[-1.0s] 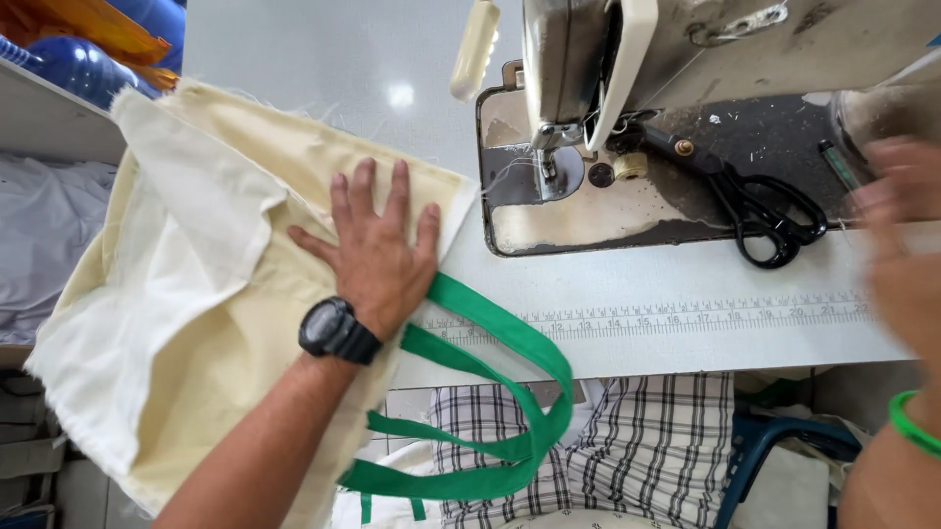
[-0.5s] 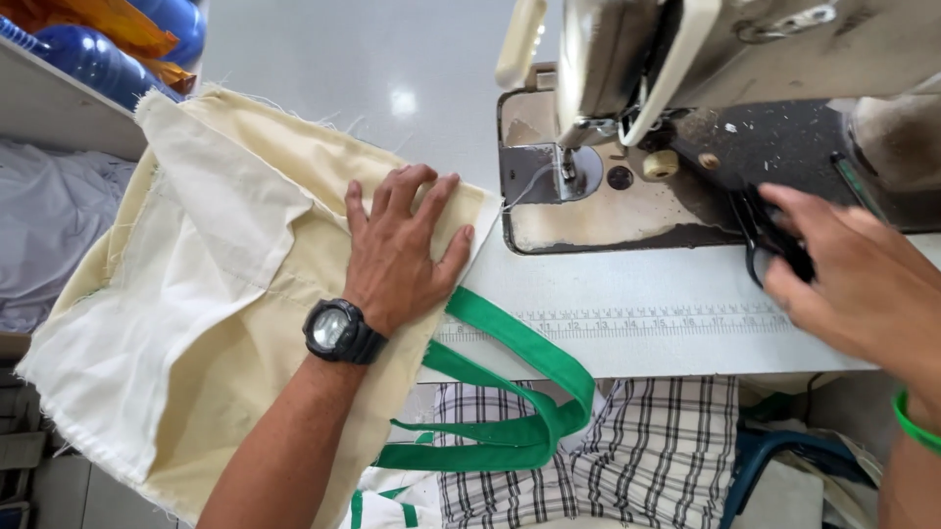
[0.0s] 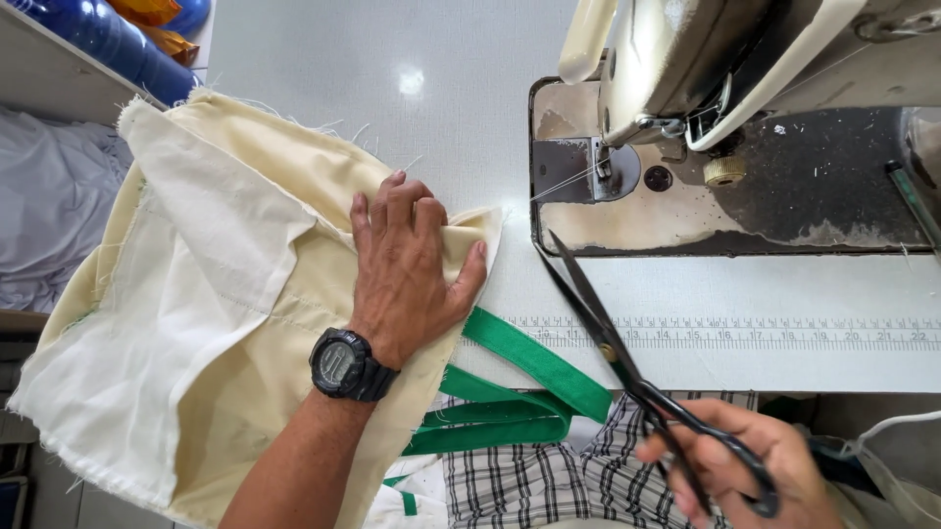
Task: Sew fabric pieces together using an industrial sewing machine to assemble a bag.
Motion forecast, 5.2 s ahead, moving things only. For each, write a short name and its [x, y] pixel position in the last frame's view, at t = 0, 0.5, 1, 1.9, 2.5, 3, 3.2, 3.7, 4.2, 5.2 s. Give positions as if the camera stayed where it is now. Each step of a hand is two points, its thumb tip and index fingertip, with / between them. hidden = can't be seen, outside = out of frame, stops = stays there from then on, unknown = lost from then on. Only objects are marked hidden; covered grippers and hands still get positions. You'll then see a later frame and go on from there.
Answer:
cream fabric bag with green handles: [265, 309] [269, 304] [368, 236] [362, 254] [296, 210] [336, 210] [327, 213] [324, 210] [312, 208] [305, 225]
black tailor scissors: [632, 379] [604, 339] [819, 289] [820, 259] [822, 224] stops
left hand: [480, 246]/[442, 226] [492, 264]/[457, 235] [558, 421]/[568, 355] [418, 330]/[330, 252] [243, 219]/[260, 176] [298, 195]/[304, 152] [395, 277]/[381, 252] [408, 307]/[399, 318] [324, 322]/[331, 318] [186, 336]/[176, 326]
right hand: [700, 440]/[663, 405] [648, 396]/[631, 364] [785, 359]/[836, 314] unknown

